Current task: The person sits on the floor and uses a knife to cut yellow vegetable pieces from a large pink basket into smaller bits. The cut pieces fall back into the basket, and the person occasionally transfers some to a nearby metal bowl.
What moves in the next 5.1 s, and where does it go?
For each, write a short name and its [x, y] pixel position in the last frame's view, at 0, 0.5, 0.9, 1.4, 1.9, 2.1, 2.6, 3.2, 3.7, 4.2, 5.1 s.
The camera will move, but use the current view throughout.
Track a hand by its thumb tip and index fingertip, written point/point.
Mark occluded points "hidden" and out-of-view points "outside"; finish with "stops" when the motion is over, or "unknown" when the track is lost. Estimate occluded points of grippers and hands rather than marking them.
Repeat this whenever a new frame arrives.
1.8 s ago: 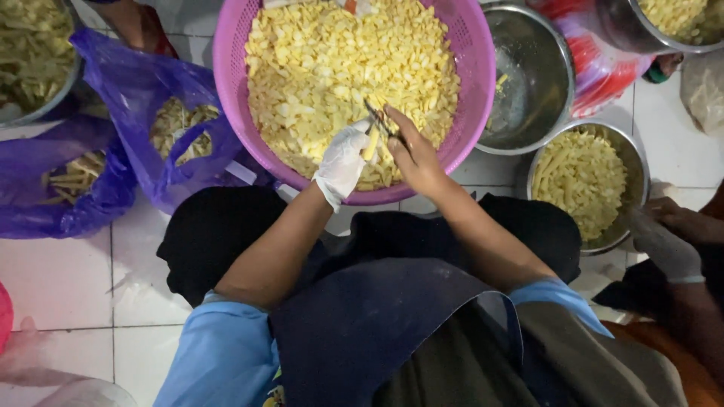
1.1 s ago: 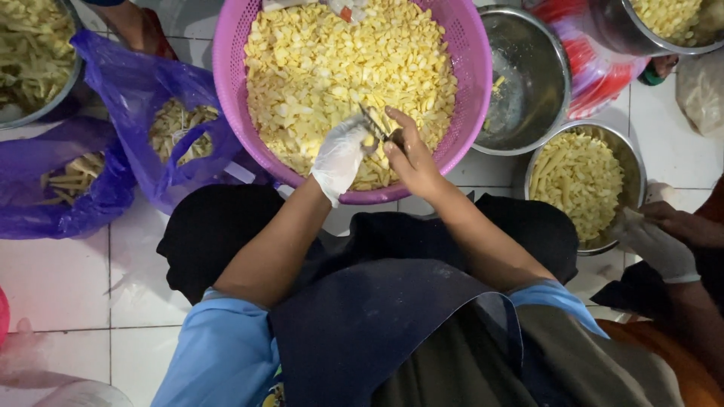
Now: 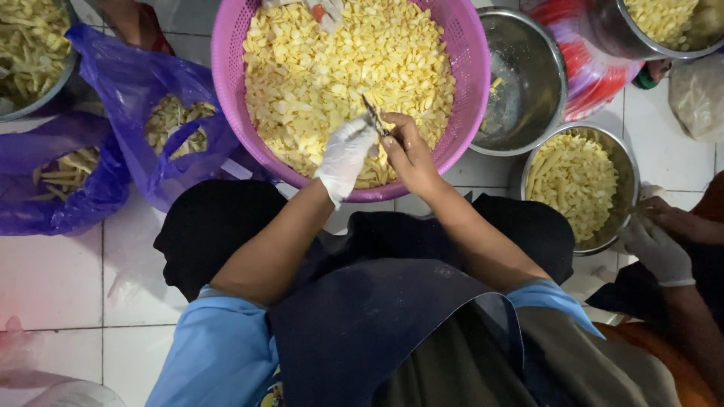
small knife with wooden handle: [384, 129] [380, 130] [378, 129] [381, 130] [383, 123] [375, 127] [385, 125] [471, 124] [480, 127] [416, 147] [369, 124]
baby corn cob: hidden hidden hidden hidden hidden hidden hidden hidden hidden [391, 141] [358, 145]
left hand: [375, 125]/[373, 115] [372, 118]/[370, 109] [368, 113]/[364, 102] [375, 113]/[370, 100] [382, 123]/[377, 110] [373, 109]/[366, 98] [384, 125]/[378, 113] [385, 129]/[393, 118] [449, 129]/[426, 114] [370, 135]/[381, 115] [354, 127]/[360, 118]
right hand: [390, 139]/[385, 118] [390, 135]/[388, 113] [387, 138]/[386, 107] [389, 136]/[385, 112] [390, 131]/[390, 117] [385, 138]/[381, 110] [390, 132]/[388, 118] [474, 105]/[463, 93] [483, 102]/[478, 104] [412, 127]/[394, 130] [373, 136]/[369, 104]

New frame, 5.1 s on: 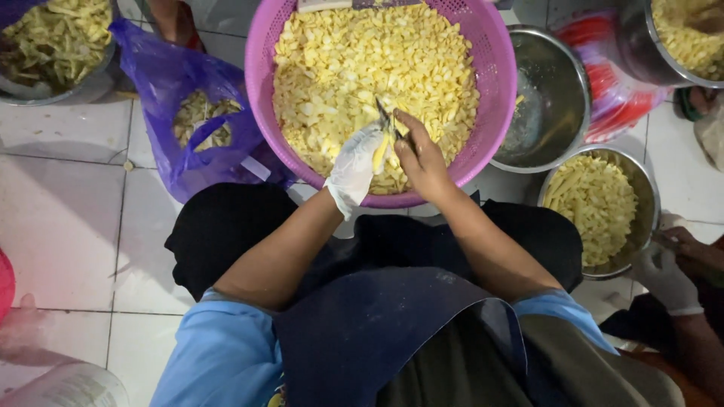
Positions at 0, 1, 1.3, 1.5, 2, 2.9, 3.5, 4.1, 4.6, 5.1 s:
small knife with wooden handle: [395, 132] [383, 138] [373, 154] [384, 139] [389, 162] [417, 146] [420, 142] [419, 140] [423, 136] [430, 131]
baby corn cob: [380, 151] [376, 144] [371, 141] [376, 132] [381, 157] [406, 130] [410, 122] [410, 117] [418, 123] [424, 123]
left hand: [379, 133]/[385, 125] [370, 118]/[376, 116] [362, 124]/[370, 122] [366, 129]/[370, 127] [397, 135]/[399, 130] [401, 122]/[401, 106] [404, 119]/[402, 103] [406, 112]/[403, 101] [411, 118]/[406, 106] [423, 130]/[417, 116]
right hand: [398, 143]/[396, 113] [388, 150]/[380, 121] [379, 166]/[372, 134] [387, 149]/[383, 121] [392, 171]/[391, 134] [420, 155]/[428, 120] [421, 150]/[426, 113] [425, 141]/[431, 114] [427, 146]/[436, 114] [433, 137]/[436, 120]

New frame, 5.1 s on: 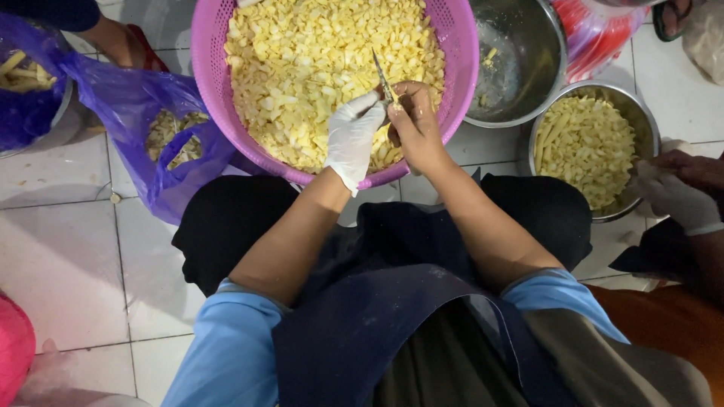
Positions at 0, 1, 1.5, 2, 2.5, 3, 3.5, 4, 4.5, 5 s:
small knife with wooden handle: [393, 101] [443, 113] [458, 111] [437, 114] [368, 118] [365, 115] [367, 102] [370, 112] stops
baby corn cob: hidden hidden hidden [397, 115] [364, 124] [358, 124] [367, 109] [362, 101] stops
left hand: [387, 103]/[379, 89] [379, 109]/[388, 99] [391, 151]/[392, 154] [385, 123]/[391, 129] [355, 113]/[355, 102] [357, 112]/[355, 97] [363, 106]/[362, 94] [371, 97]/[365, 80] [362, 97]/[360, 83] [369, 93]/[364, 79]
right hand: [396, 107]/[396, 89] [440, 88]/[432, 72] [455, 87]/[446, 87] [433, 88]/[421, 79] [371, 121]/[360, 89] [372, 120]/[366, 94] [377, 110]/[373, 92] [378, 117]/[369, 87] [376, 118]/[367, 87] [379, 121]/[371, 95]

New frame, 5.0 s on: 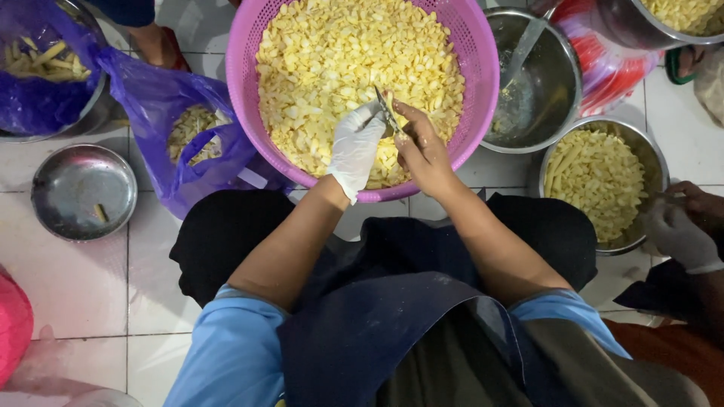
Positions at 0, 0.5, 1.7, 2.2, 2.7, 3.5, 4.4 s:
small knife with wooden handle: [396, 127] [397, 124] [400, 119] [399, 118] [398, 119] [404, 119] [482, 133]
baby corn cob: [389, 111] [385, 105] [398, 101] [397, 113] [393, 103] [407, 117] hidden
left hand: [396, 109]/[392, 95] [384, 105]/[376, 86] [396, 105]/[394, 90] [396, 113]/[392, 98] [390, 100]/[386, 88] [396, 117]/[393, 104] [413, 171]/[423, 163]
right hand: [404, 136]/[398, 110] [405, 133]/[403, 103] [406, 127]/[410, 95] [405, 125]/[409, 105] [403, 128]/[402, 89] [405, 127]/[411, 116] [483, 110]/[466, 101]

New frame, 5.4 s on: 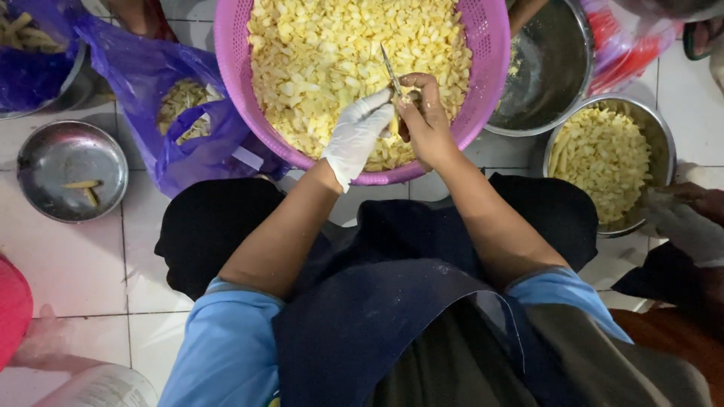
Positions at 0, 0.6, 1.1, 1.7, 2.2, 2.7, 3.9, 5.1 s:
small knife with wooden handle: [399, 94] [393, 112] [400, 95] [412, 92] [403, 100] [405, 100] [415, 106] [476, 112]
baby corn cob: [395, 115] [385, 95] [401, 94] [404, 91] [400, 83] [398, 84] [411, 83] hidden
left hand: [391, 107]/[390, 92] [386, 93]/[385, 79] [402, 108]/[399, 89] [401, 97]/[396, 80] [403, 85]/[400, 68] [399, 88]/[393, 73] [409, 87]/[403, 76] [429, 77]/[431, 70]
right hand: [407, 106]/[405, 85] [403, 107]/[403, 85] [408, 100]/[412, 86] [416, 101]/[414, 79] [409, 108]/[406, 83] [410, 105]/[407, 78] [418, 108]/[418, 83] [472, 81]/[469, 87]

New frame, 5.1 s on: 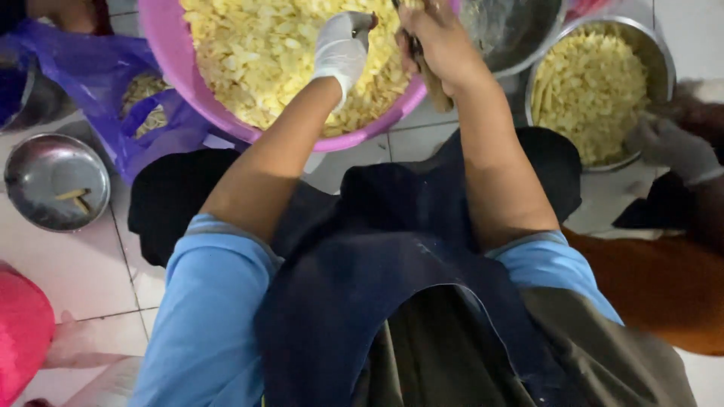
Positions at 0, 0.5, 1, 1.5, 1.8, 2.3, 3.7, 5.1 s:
small knife with wooden handle: [417, 47] [425, 65] [432, 80] [376, 72] [370, 71] [346, 53] [345, 68] [344, 76]
baby corn cob: hidden hidden hidden [359, 74] [358, 71] [346, 60] [337, 44] [337, 45]
left hand: [373, 21]/[376, 12] [364, 55]/[367, 56] [393, 32]/outside [359, 72]/[352, 40] [359, 79]/[353, 39] [342, 62]/[345, 31] [338, 45]/[335, 33] [333, 42]/[327, 32]

